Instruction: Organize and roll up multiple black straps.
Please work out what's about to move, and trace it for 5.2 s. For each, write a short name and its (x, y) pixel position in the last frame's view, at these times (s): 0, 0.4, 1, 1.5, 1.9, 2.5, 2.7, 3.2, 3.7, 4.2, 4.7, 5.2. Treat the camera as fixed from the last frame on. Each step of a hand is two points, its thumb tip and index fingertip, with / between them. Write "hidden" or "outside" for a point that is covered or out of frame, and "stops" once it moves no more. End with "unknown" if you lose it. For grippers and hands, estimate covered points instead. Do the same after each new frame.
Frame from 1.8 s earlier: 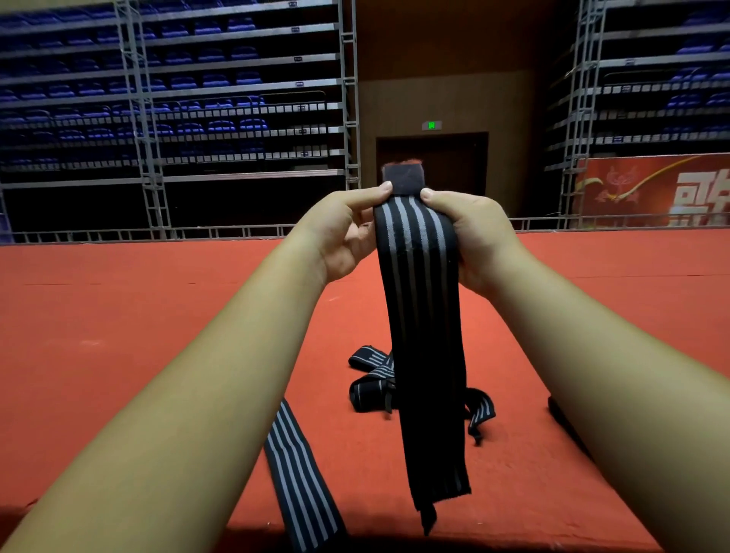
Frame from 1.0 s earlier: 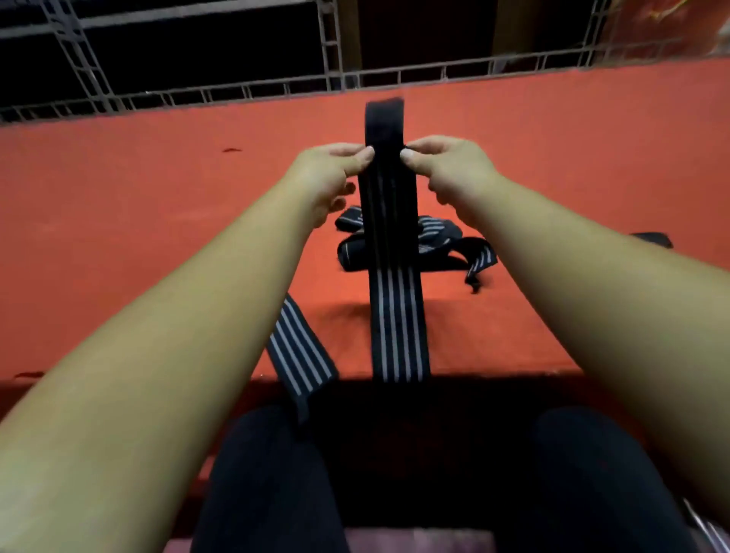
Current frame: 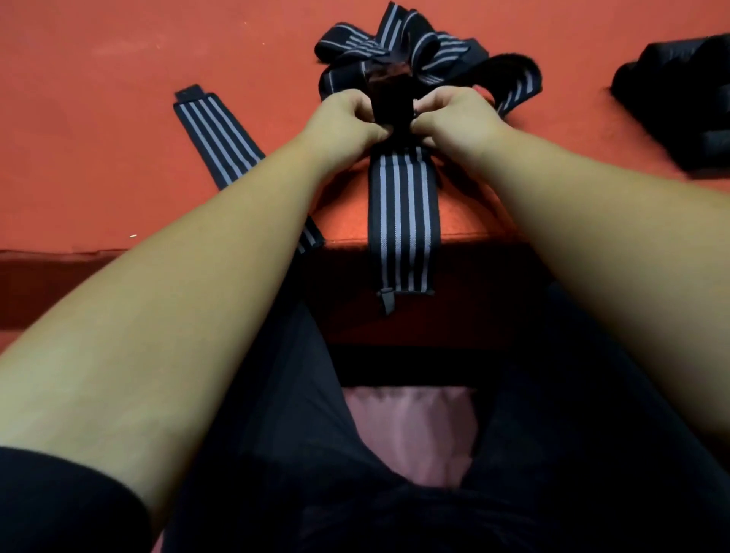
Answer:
black strap with grey stripes: (401, 188) (401, 191) (406, 179) (415, 166) (404, 165) (394, 136) (388, 130) (321, 156) (329, 178) (327, 174) (283, 136) (161, 168)
left hand: (388, 139)/(378, 128) (386, 155)/(382, 132) (384, 182)/(389, 194) (365, 183)/(378, 195) (386, 151)/(394, 170) (358, 63)/(341, 46) (331, 35)/(326, 42) (234, 50)/(221, 47) (233, 96)/(231, 93) (253, 80)/(255, 82) (170, 37)/(185, 31) (90, 62)/(108, 66)
right hand: (416, 135)/(409, 127) (415, 136)/(410, 126) (431, 93)/(429, 79) (426, 115)/(427, 125) (412, 95)/(408, 100) (385, 36)/(391, 65) outside/(364, 53) (299, 95)/(301, 114) (285, 110)/(281, 110) (273, 117)/(276, 89) (279, 87)/(293, 105) (209, 181)/(212, 195)

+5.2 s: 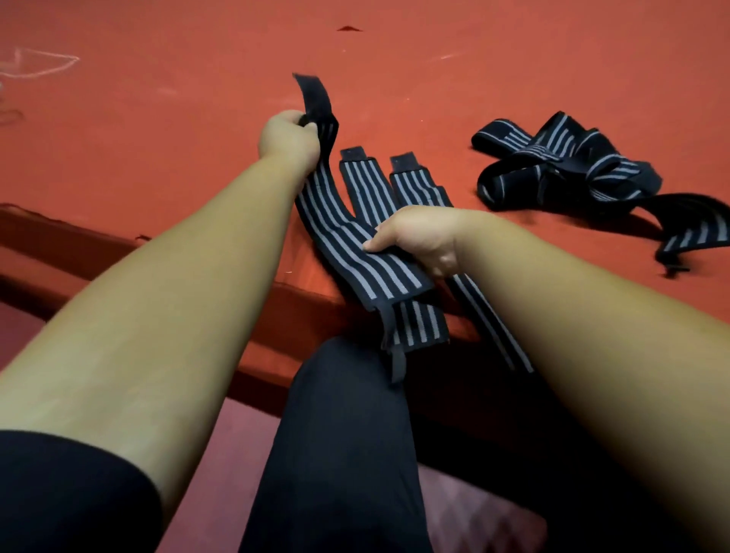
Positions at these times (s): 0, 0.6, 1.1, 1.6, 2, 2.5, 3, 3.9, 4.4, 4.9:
black strap with grey stripes: (340, 234) (331, 256) (332, 261) (348, 203) stops
black strap with grey stripes: (516, 182) (516, 182) (516, 182) (516, 182) (516, 182) (516, 182) (546, 172) (539, 160) (599, 113) (576, 96)
black strap with grey stripes: (639, 194) (639, 194) (639, 194) (639, 194) (639, 194) (639, 194) (662, 199) (668, 181) outside outside
left hand: (303, 131)/(312, 133) (319, 175)/(292, 162) (320, 188)/(326, 197) (480, 191)/(489, 192) (589, 216)/(631, 184) (596, 212)/(612, 202) (553, 176)/(574, 148) (540, 76)/(529, 113) outside/(654, 21) outside/(578, 37)
right hand: (370, 250)/(365, 260) (349, 209)/(366, 247) (404, 201)/(403, 230) (516, 213)/(503, 221) (646, 238)/(660, 225) (605, 233)/(667, 205) (598, 218)/(611, 212) (646, 214)/(669, 205) (612, 145)/(655, 79) (635, 179)/(648, 185)

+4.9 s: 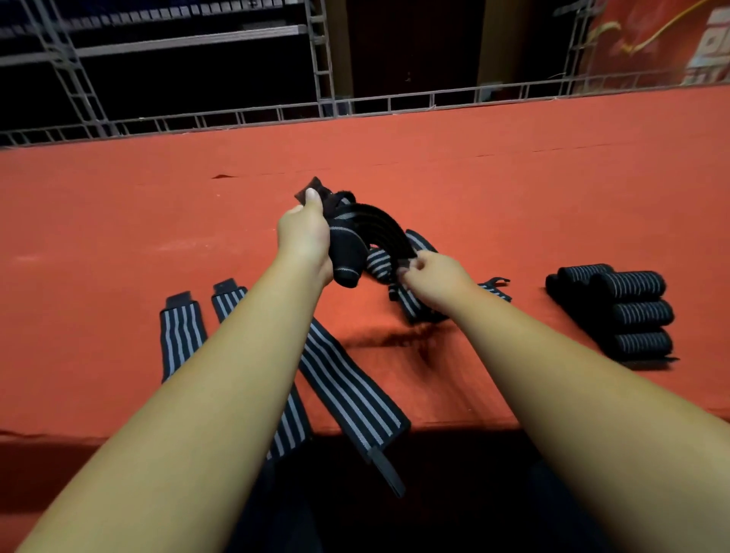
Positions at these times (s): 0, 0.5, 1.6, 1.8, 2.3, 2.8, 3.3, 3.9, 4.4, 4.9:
black strap with grey stripes: (351, 234) (372, 234) (364, 290) (341, 305) (374, 280) (357, 309) (351, 349) (335, 332) (335, 315) (334, 308)
left hand: (313, 190)/(331, 207) (339, 187)/(342, 215) (319, 226)/(314, 234) (345, 209)/(341, 218) (350, 202)/(341, 218) (325, 202)/(327, 198) (320, 230)/(320, 228) (304, 240)/(304, 244) (308, 258)/(304, 267) (317, 280)/(316, 279)
right hand: (409, 275)/(416, 279) (417, 209)/(383, 237) (471, 208)/(426, 259) (417, 224)/(388, 268) (366, 239)/(365, 256) (362, 295)/(357, 296) (364, 313)/(353, 306) (372, 327)/(360, 321) (353, 338)/(370, 337) (345, 332)/(366, 336)

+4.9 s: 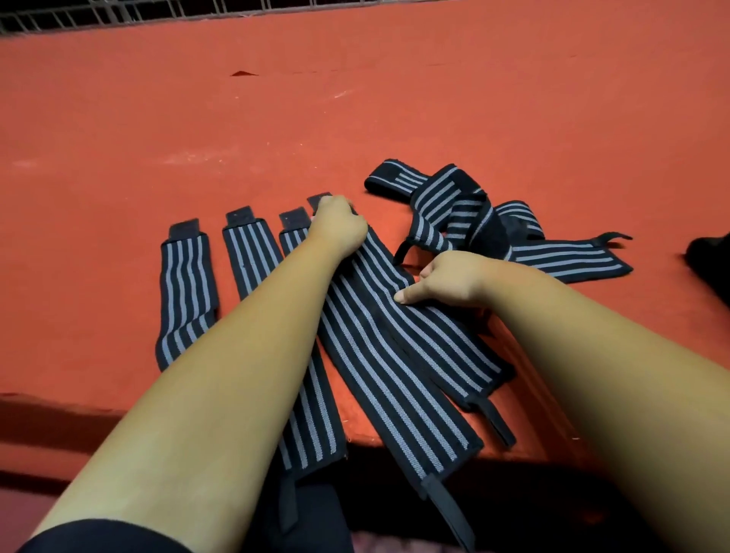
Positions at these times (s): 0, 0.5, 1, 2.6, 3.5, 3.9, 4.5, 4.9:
black strap with grey stripes: (411, 306) (442, 341) stops
black strap with grey stripes: (525, 242) (525, 242) (522, 226) outside outside (666, 138) (617, 88) (532, 174)
black strap with grey stripes: (439, 203) (439, 202) (449, 203) (463, 197) (435, 217) stops
left hand: (356, 220)/(355, 218) (417, 226)/(425, 224) (440, 225)/(439, 208) (470, 290)/(444, 262) outside outside outside outside
right hand: (393, 297)/(418, 304) (463, 276)/(474, 264) (515, 239)/(585, 224) outside outside outside/(674, 233) (674, 132)/(655, 125) (618, 279)/(553, 250)

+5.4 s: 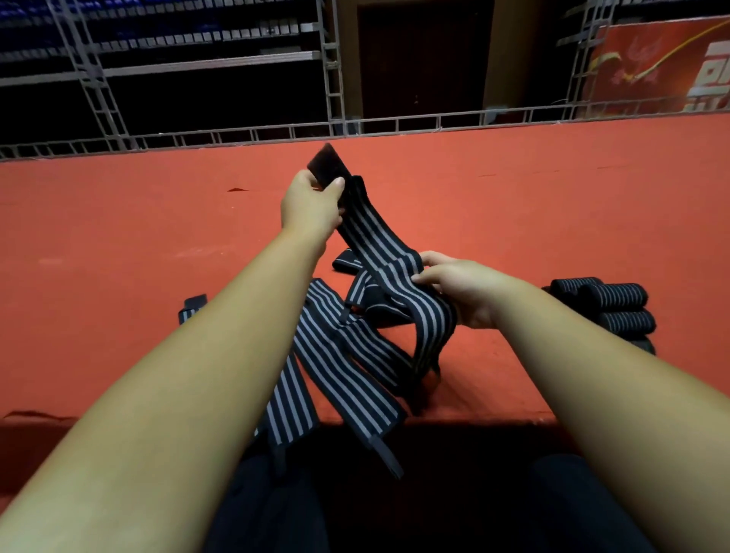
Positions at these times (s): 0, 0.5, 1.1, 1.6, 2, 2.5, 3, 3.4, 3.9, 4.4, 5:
black strap with grey stripes: (397, 271) (360, 305) (331, 355) (329, 355) (344, 364) (346, 365) (314, 336) (331, 300) (406, 309) (417, 320) (416, 331)
left hand: (336, 181)/(330, 179) (312, 213)/(300, 220) (282, 255)/(280, 257) (265, 271)/(260, 263) (277, 283)/(273, 286) (278, 284)/(274, 288) (271, 226)/(267, 227) (316, 166)/(313, 165) (362, 85)/(362, 101) (397, 220)/(394, 229) (392, 267)/(400, 264)
right hand: (420, 286)/(402, 273) (373, 303)/(351, 291) (371, 353)/(362, 357) (317, 324)/(344, 331) (303, 319)/(338, 330) (302, 320)/(338, 317) (305, 287)/(340, 291) (346, 167)/(337, 189) (420, 83)/(397, 106) (434, 227)/(416, 224) (425, 274)/(415, 257)

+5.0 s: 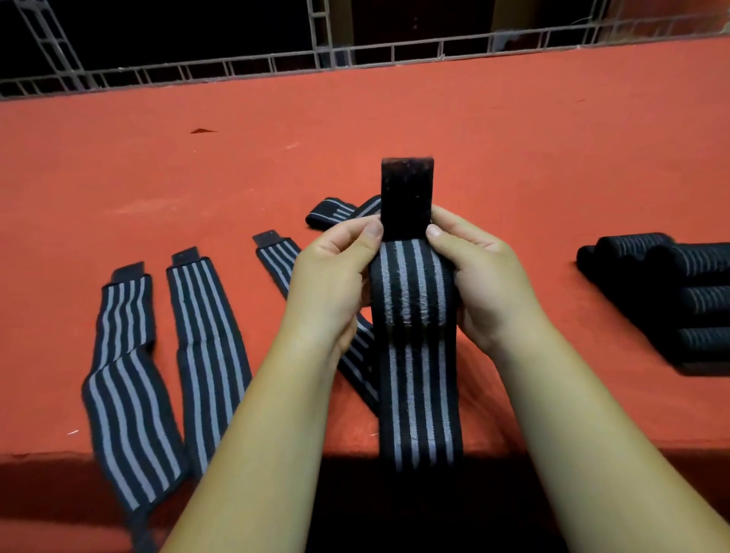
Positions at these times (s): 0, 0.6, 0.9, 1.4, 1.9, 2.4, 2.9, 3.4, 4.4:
black strap with grey stripes: (415, 325) (418, 350) (417, 352) (414, 343) (419, 347) (429, 343) (429, 348) (429, 350) (435, 338)
left hand: (377, 228)/(390, 223) (380, 246)/(404, 240) (400, 245)/(408, 243) (409, 266)/(413, 246) (403, 272)/(405, 260) (403, 265)/(399, 235) (402, 285)/(406, 264) (389, 277)/(403, 244) (425, 280)/(429, 256)
right hand: (428, 238)/(414, 211) (434, 233)/(422, 237) (421, 247)/(425, 231) (427, 260)/(422, 254) (431, 260)/(426, 267) (434, 266)/(424, 240) (436, 272)/(427, 252) (462, 266)/(436, 255) (456, 280)/(461, 228)

